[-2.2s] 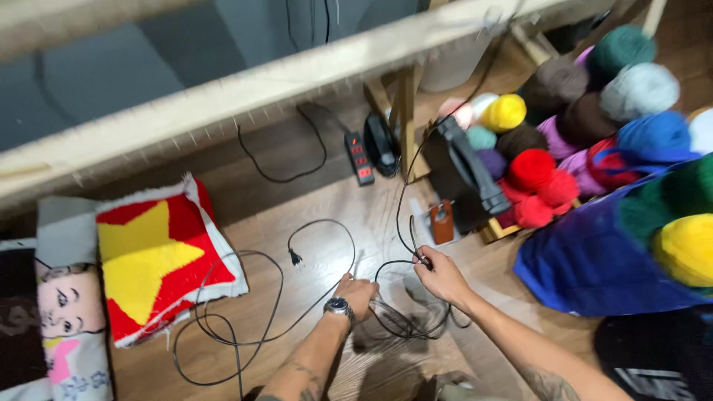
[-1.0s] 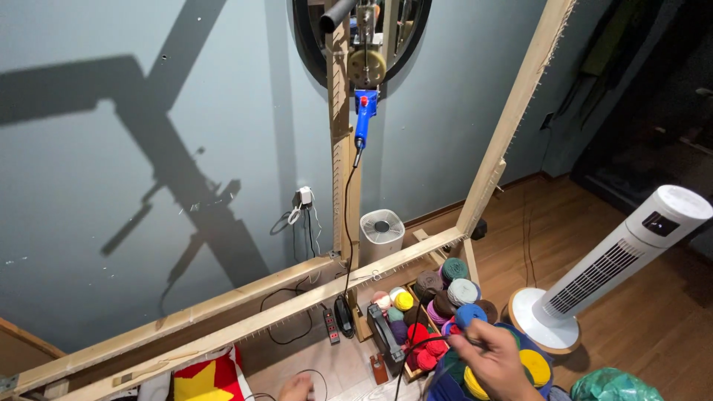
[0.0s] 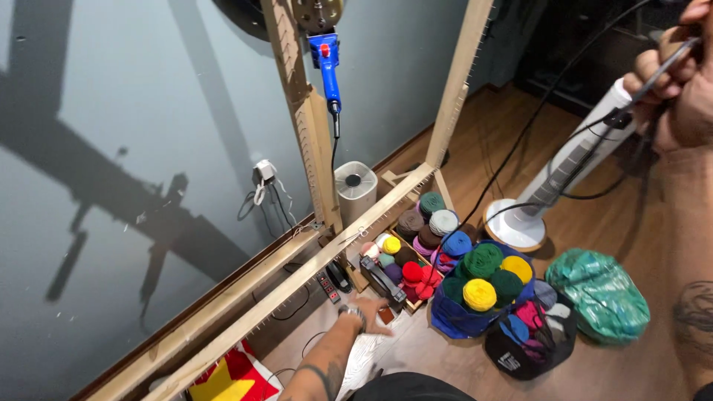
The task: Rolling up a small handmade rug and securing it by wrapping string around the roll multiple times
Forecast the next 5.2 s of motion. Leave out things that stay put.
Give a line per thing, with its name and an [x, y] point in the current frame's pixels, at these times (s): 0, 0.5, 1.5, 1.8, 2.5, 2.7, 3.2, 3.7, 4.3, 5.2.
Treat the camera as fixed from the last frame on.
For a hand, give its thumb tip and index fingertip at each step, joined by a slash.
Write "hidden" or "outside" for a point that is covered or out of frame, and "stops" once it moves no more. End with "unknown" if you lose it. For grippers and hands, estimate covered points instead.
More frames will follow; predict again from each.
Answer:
black tufting gun power cable: [596, 125] [418, 311] [306, 253] [315, 227] [287, 188] [253, 167] [290, 235] [301, 236] [246, 172] [323, 242]
left hand: [391, 338]/[386, 303] [356, 258]/[347, 274] [251, 164]/[273, 159] [318, 207]/[317, 231] [198, 167]/[199, 202] [146, 152]/[151, 180] [286, 199]/[299, 220] [281, 198]/[267, 223] [151, 154]/[156, 178] [304, 205]/[289, 228]
right hand: outside/[696, 18] [483, 262]/[479, 284] [396, 284]/[390, 281] [315, 243]/[314, 172] [408, 161]/[403, 155] [420, 239]/[423, 233] [323, 233]/[300, 223] [316, 210]/[306, 195] [410, 263]/[409, 258] [341, 214]/[352, 220]

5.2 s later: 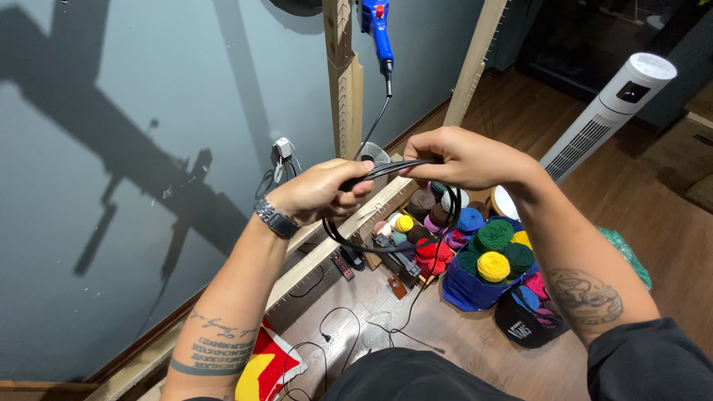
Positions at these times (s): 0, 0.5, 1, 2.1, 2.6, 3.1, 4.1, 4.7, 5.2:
black tufting gun power cable: [390, 204] [345, 155] [341, 183] [383, 201] [308, 114] [405, 197] [367, 196] [355, 187] [356, 193]
left hand: [371, 163]/[356, 188] [269, 110]/[259, 144] [331, 121]/[334, 153] [349, 152]/[314, 180] [231, 97]/[240, 139] [389, 169]/[379, 201] [336, 151]/[315, 177] [326, 138]/[292, 167] [329, 148]/[294, 174]
right hand: [408, 174]/[420, 181] [473, 177]/[469, 166] [419, 219]/[408, 218] [476, 170]/[470, 159] [444, 244]/[439, 244] [432, 160]/[420, 152] [483, 150]/[494, 157] [508, 194]/[518, 198] [522, 173]/[542, 157]

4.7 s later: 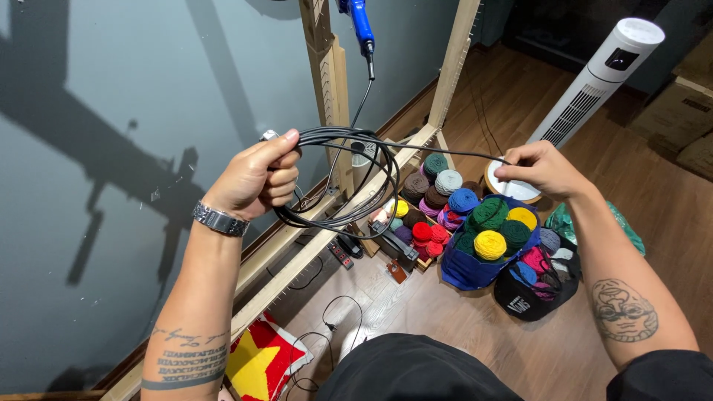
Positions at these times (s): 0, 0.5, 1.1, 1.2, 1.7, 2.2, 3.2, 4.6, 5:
black tufting gun power cable: [336, 178] [340, 184] [304, 119] [288, 114] [380, 189] [398, 176] [382, 189] [388, 155] [398, 159]
left hand: [299, 130]/[265, 163] [303, 140]/[268, 170] [204, 85]/[208, 133] [187, 88]/[195, 129] [370, 173]/[370, 206] [358, 161]/[339, 202] [351, 138]/[313, 172] [324, 107]/[307, 158] [328, 111]/[311, 160]
right hand: [499, 175]/[508, 180] [512, 153]/[533, 135] [470, 204]/[468, 187] [459, 216]/[456, 207] [387, 197]/[374, 163] [424, 150]/[430, 150] [420, 122]/[412, 129] [406, 183]/[396, 165] [456, 188]/[374, 217]

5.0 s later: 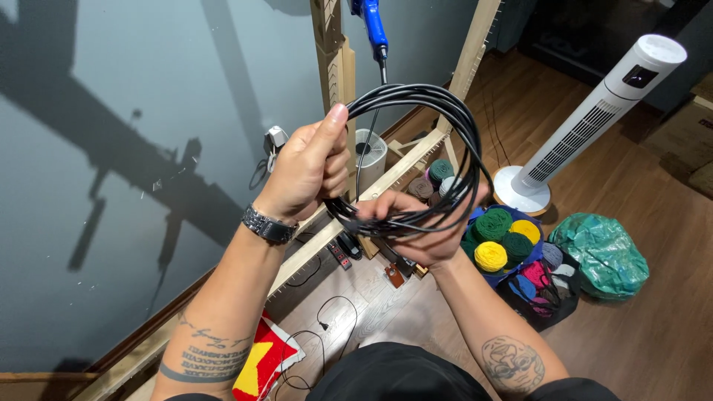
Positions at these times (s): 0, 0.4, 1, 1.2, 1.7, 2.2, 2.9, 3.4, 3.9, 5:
black tufting gun power cable: [407, 158] [399, 146] [388, 158] [374, 161] [344, 77] outside outside outside outside hidden
left hand: [340, 106]/[320, 154] [334, 106]/[320, 157] [350, 122]/[325, 166] [360, 117]/[331, 154] [354, 21]/[324, 27] outside outside outside [238, 174]/[249, 184] outside
right hand: [463, 191]/[379, 215] [462, 175]/[457, 159] [404, 171]/[403, 145] [391, 169]/[419, 87] [364, 24]/[367, 35] outside outside outside [353, 104]/[353, 104] [261, 366]/[267, 357]

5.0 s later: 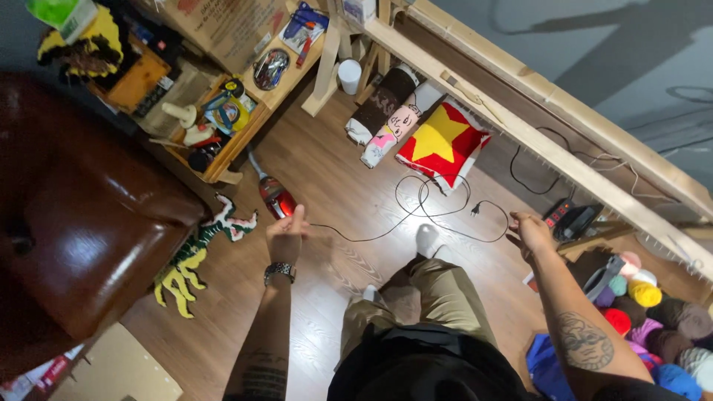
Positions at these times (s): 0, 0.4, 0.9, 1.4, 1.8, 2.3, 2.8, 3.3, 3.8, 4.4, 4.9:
black vacuum cord with plug: [421, 206] [421, 206] [432, 198] [432, 203] [435, 206] [435, 207] [426, 202] [428, 218] [440, 229] [389, 223] [389, 223]
red rug with yellow star: [443, 141] [443, 141] [443, 141] [443, 141] [443, 141] [443, 141] [443, 141] [443, 141] [417, 147] [413, 149] [401, 159]
left hand: [304, 208]/[306, 221] [347, 205]/[349, 219] [411, 178]/[406, 171] [434, 200]/[435, 195] [442, 202]/[442, 199] [439, 195]/[439, 193] [416, 189]/[415, 181] [425, 212]/[419, 212] [395, 159]/[384, 149] [398, 173]/[388, 167] [386, 175]/[386, 179]
right hand: [510, 213]/[513, 216] [492, 189]/[493, 191] [482, 199]/[481, 196] [472, 206]/[473, 208] [531, 226]/[532, 229] [519, 229]/[523, 233] [504, 222]/[509, 225] [446, 193]/[444, 193] [476, 205]/[483, 198] [403, 157]/[415, 149] [386, 168]/[395, 159]

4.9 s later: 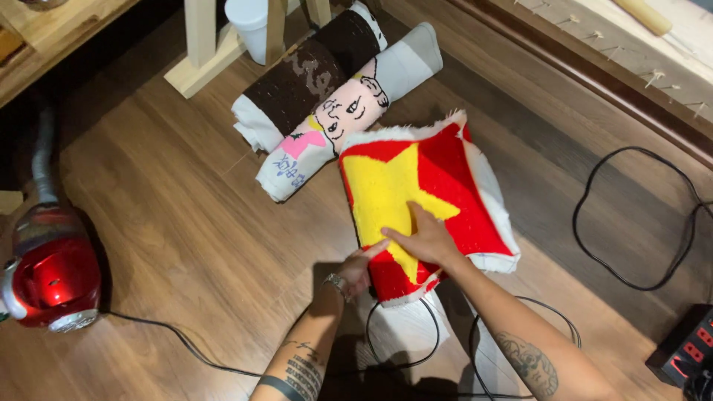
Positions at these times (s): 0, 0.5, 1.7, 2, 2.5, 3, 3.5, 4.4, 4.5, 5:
red rug with yellow star: [421, 206] [316, 254] [234, 288] [236, 290] [247, 290] [255, 291] [266, 296] stops
left hand: [384, 243]/[382, 249] [289, 302]/[283, 273] [270, 356]/[215, 324] [258, 389]/[212, 351] [263, 394]/[236, 360] [265, 395]/[249, 363] [283, 400]/[269, 379] [286, 391]/[273, 374] [286, 392]/[275, 374] [286, 398]/[276, 381]
right hand: [382, 227]/[408, 205] [297, 232]/[312, 235] [298, 318]/[257, 281] [298, 326]/[265, 287] [309, 325]/[277, 311] [297, 348]/[278, 321] [318, 339]/[301, 327] [303, 365]/[283, 346] [298, 369]/[276, 353] [308, 361]/[292, 347]

